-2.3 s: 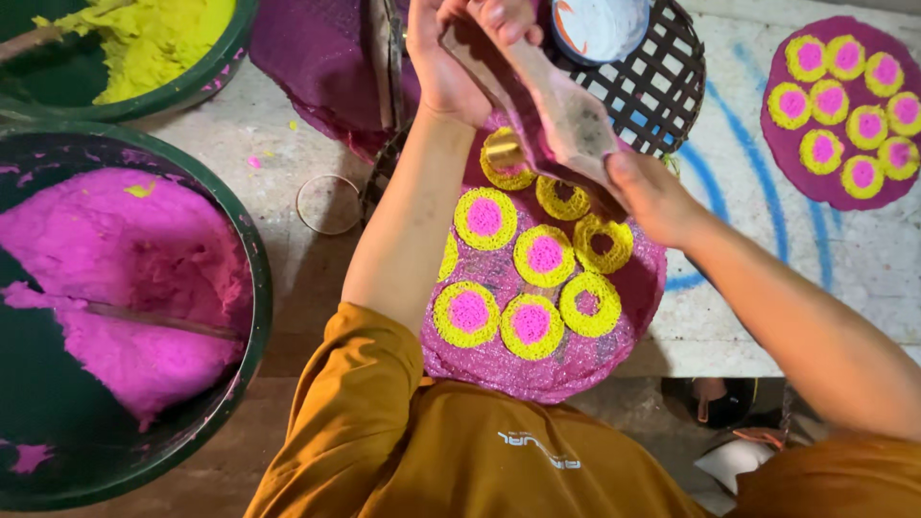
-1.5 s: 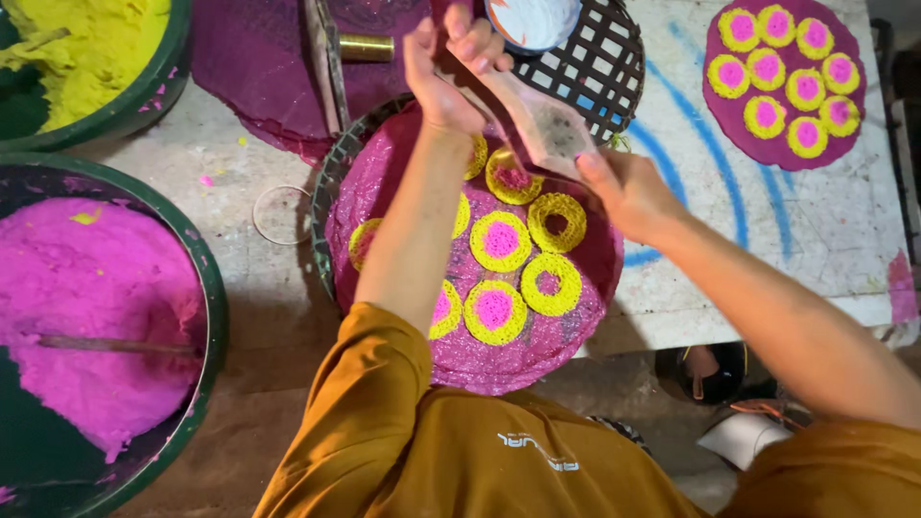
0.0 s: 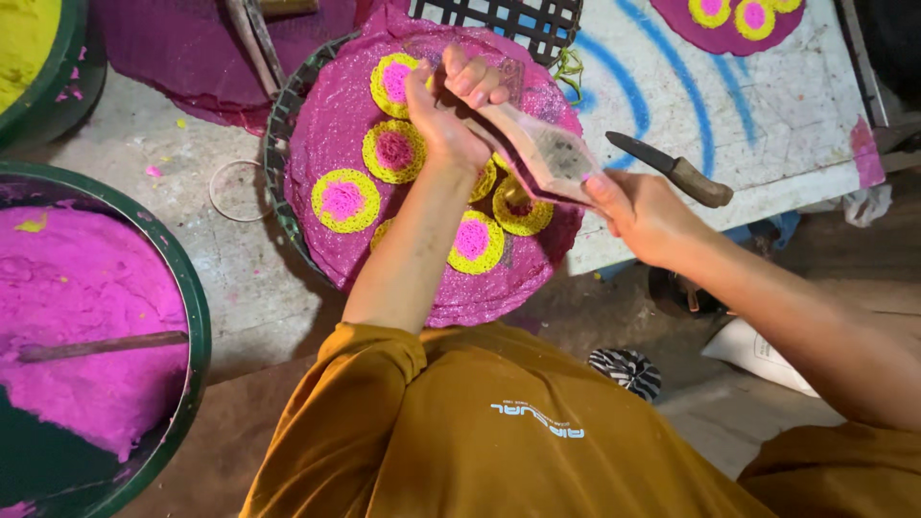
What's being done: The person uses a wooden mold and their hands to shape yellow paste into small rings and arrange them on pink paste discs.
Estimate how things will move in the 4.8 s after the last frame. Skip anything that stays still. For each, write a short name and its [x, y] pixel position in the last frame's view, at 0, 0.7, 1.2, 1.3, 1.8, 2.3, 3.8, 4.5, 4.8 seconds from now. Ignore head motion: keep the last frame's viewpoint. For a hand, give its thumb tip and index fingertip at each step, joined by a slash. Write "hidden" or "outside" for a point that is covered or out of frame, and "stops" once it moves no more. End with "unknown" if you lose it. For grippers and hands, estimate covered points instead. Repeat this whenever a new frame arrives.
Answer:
wooden dough press with brass nozzle: [535, 155] [373, 8] outside outside [318, 29] stops
pink mesh sheet with yellow and pink paste rounds: [429, 180] [429, 180] [429, 180] [429, 180] [423, 215] [421, 204] [687, 142] [747, 108] [747, 108]
stack of pink mesh sheets on a woven tray: [417, 187] [417, 187] [417, 187] [417, 187] [417, 187] [417, 187] [417, 187] [417, 187] [484, 209]
knife with wooden handle: [671, 168] [671, 168] [671, 168] [671, 168] [671, 168] [671, 168] hidden [686, 206] [673, 175]
left hand: [428, 65]/[451, 80] [0, 229]/[38, 174] [140, 381]/[158, 363] [211, 337]/[223, 320] [309, 286]/[284, 251] [326, 282]/[287, 258] [659, 70]/[651, 67] [627, 89]/[631, 61] [439, 161]/[427, 125]
right hand: [596, 181]/[605, 221] [439, 62]/[424, 78] [270, 11]/[292, 33] [269, 23]/[282, 28] [537, 132]/[540, 115] [520, 114]/[527, 104] [886, 116]/[886, 120] [711, 225]/[728, 197] [695, 200]/[714, 176]

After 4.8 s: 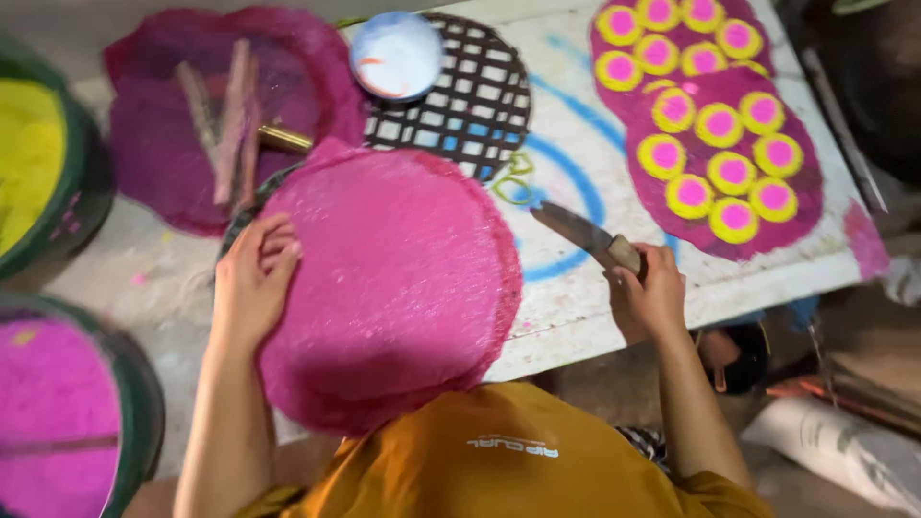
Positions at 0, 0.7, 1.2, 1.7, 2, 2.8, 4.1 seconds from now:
wooden dough press with brass nozzle: [240, 127] [240, 127] [240, 127] [221, 83] [149, 69] outside outside
thin white ring mold: [194, 277] [194, 277] [228, 277] [244, 279] [295, 329] stops
stack of pink mesh sheets on a woven tray: [381, 281] [417, 261] [385, 251] stops
wooden spatula with pink paste: [60, 445] [60, 445] [60, 445] [60, 445] [60, 445] [60, 445] outside
left hand: [298, 248]/[289, 217] [297, 344]/[286, 337] [240, 319]/[230, 299] [217, 330]/[212, 323] [173, 351]/[132, 305] outside outside
right hand: [614, 266]/[631, 241] [479, 201]/[468, 192] [495, 129]/[491, 118] [220, 123]/[269, 59] [202, 115]/[216, 116] outside outside

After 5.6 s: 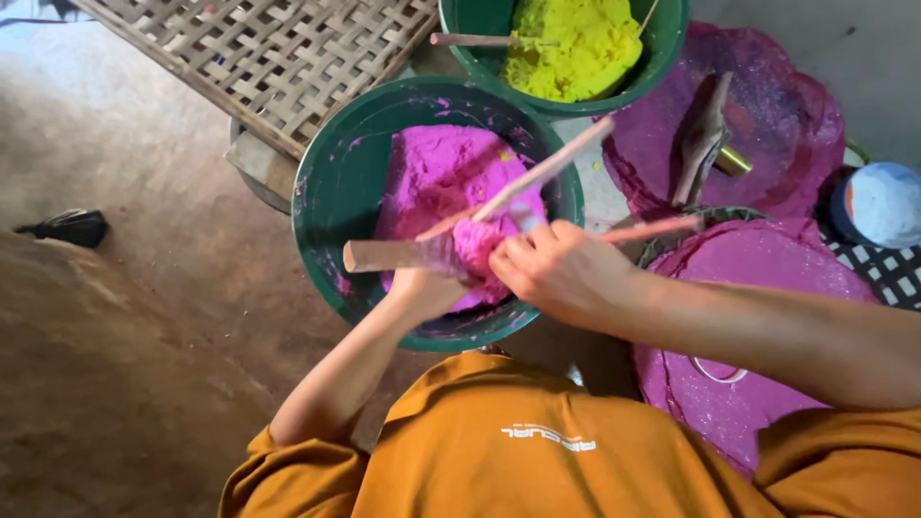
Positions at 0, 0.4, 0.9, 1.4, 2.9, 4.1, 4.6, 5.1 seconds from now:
wooden dough press with brass nozzle: [468, 230] [476, 206] [463, 196] [400, 155] [447, 206] [365, 148] [355, 126] [639, 254]
wooden spatula with pink paste: [597, 239] [607, 223] [599, 232] [479, 204] [601, 201] [456, 235] [475, 235] [512, 240]
left hand: [474, 237]/[479, 200] [480, 237]/[481, 182] [473, 217]/[467, 157] [427, 158]/[374, 98] [475, 236]/[460, 183] [392, 154]/[359, 116] [370, 163]/[352, 121] [577, 323]/[609, 290]
right hand: [528, 258]/[528, 246] [527, 241]/[527, 231] [525, 239]/[527, 229] [503, 218]/[479, 175] [517, 234]/[519, 225] [493, 250]/[466, 211] [505, 259]/[485, 228] [780, 226]/[686, 150]

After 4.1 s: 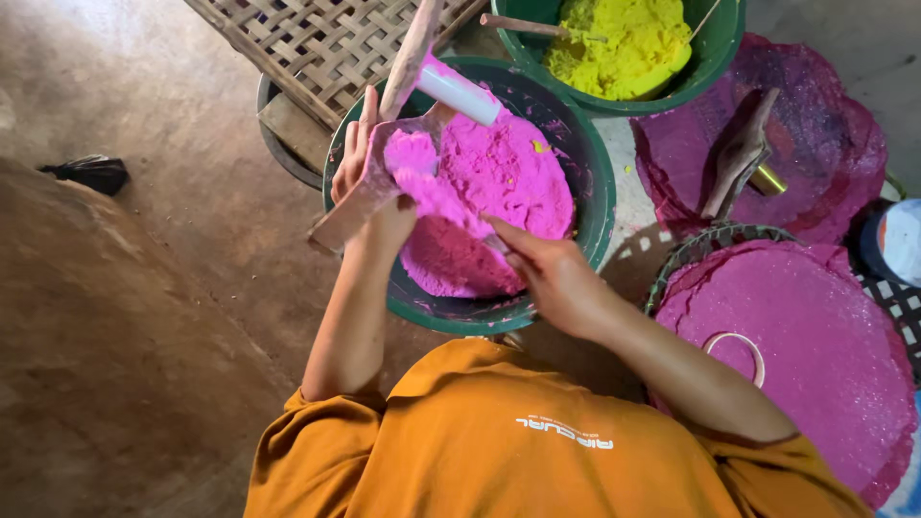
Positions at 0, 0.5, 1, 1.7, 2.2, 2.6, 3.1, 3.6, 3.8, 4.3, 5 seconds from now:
wooden dough press with brass nozzle: [400, 137] [390, 114] [674, 269] [813, 454] outside [907, 450] outside [890, 415] [871, 398] [888, 400] outside
thin white ring mold: [732, 363] [732, 363] [732, 363] [732, 363] [753, 378] [829, 395] stops
wooden spatula with pink paste: [482, 233] [499, 234] [528, 237] [570, 242] stops
left hand: [426, 146]/[398, 104] [400, 152]/[387, 108] [602, 333]/[637, 302] [798, 503]/[833, 476] [751, 357]/[746, 324] [837, 283]/[911, 306] [878, 370]/outside [817, 275]/[871, 281] [799, 243]/[829, 256] [827, 241]/[859, 269] [880, 286]/outside
right hand: [519, 251]/[496, 210] [527, 261]/[509, 228] [829, 255]/[735, 168] outside/[915, 453] outside outside/[845, 504] outside outside/[870, 486] outside/[848, 482] outside/[882, 511] outside

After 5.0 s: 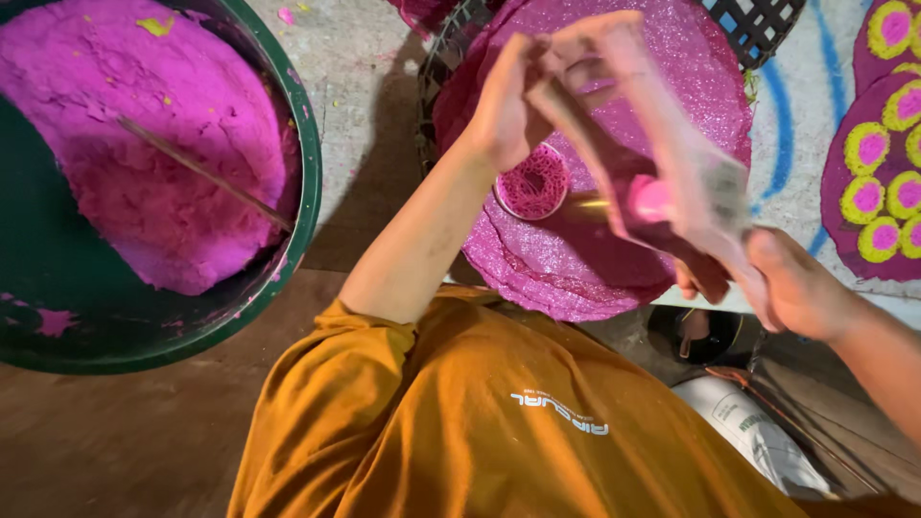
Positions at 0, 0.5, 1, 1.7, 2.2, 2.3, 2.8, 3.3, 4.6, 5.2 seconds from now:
wooden dough press with brass nozzle: [662, 180] [792, 242] [810, 263] [794, 237] [785, 246] [785, 250] [786, 256] [790, 257] [579, 103] [585, 95]
thin white ring mold: [531, 183] [554, 169] [547, 180] [537, 180] [536, 174] [538, 133] [531, 121] [554, 119] [579, 146] [579, 146]
stack of pink mesh sheets on a woven tray: [593, 151] [593, 151] [593, 151] [593, 151] [593, 151] [593, 151] [604, 164] [614, 161] stops
left hand: [532, 32]/[616, 26] [571, 205]/[567, 130] [580, 158]/[586, 159] [387, 148]/[374, 71] [534, 213]/[531, 97] [534, 185]/[524, 64] [460, 148]/[451, 96] [522, 116]/[539, 89] outside outside
right hand: [762, 232]/[680, 265] [834, 326]/[715, 273] [825, 353]/[714, 278] [809, 325]/[708, 254] [797, 337]/[696, 261] [797, 339]/[696, 264] [799, 338]/[697, 264] [796, 341]/[698, 266] [656, 132]/[630, 202] [653, 130]/[634, 183]

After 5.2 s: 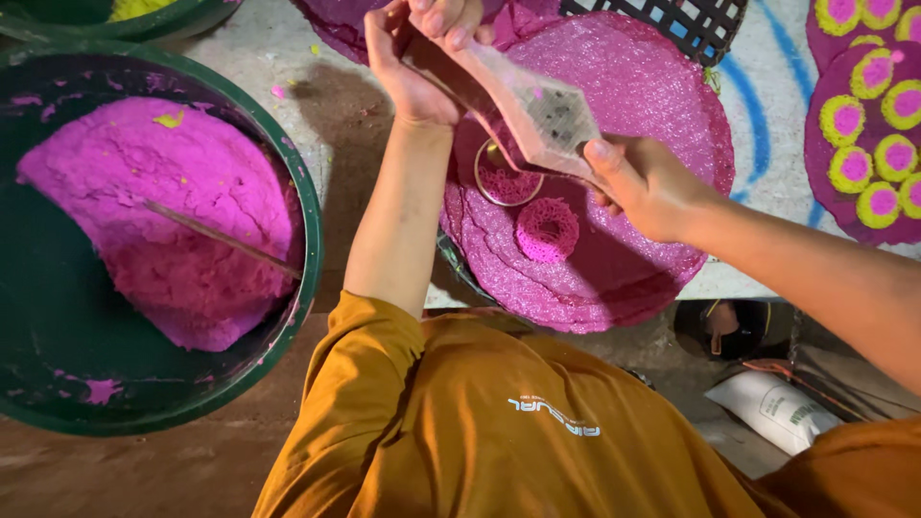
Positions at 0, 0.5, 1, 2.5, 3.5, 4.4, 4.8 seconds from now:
wooden dough press with brass nozzle: [525, 122] [623, 132] [719, 167] [545, 86] [518, 105] [621, 41] [730, 125]
thin white ring mold: [509, 171] [509, 171] [509, 171] [509, 171] [509, 171] [509, 171] [531, 146]
left hand: [393, 7]/[420, 19] [459, 54]/[478, 37] [455, 200]/[426, 133] outside/[444, 2] [405, 11]/[424, 34] [479, 95]/[468, 51] [495, 186]/[508, 84]
right hand: [596, 143]/[596, 192] [699, 160]/[673, 212] [788, 253]/[671, 227] [616, 98]/[622, 162] [577, 116]/[584, 158] [663, 96]/[626, 134] [745, 204]/[675, 210]

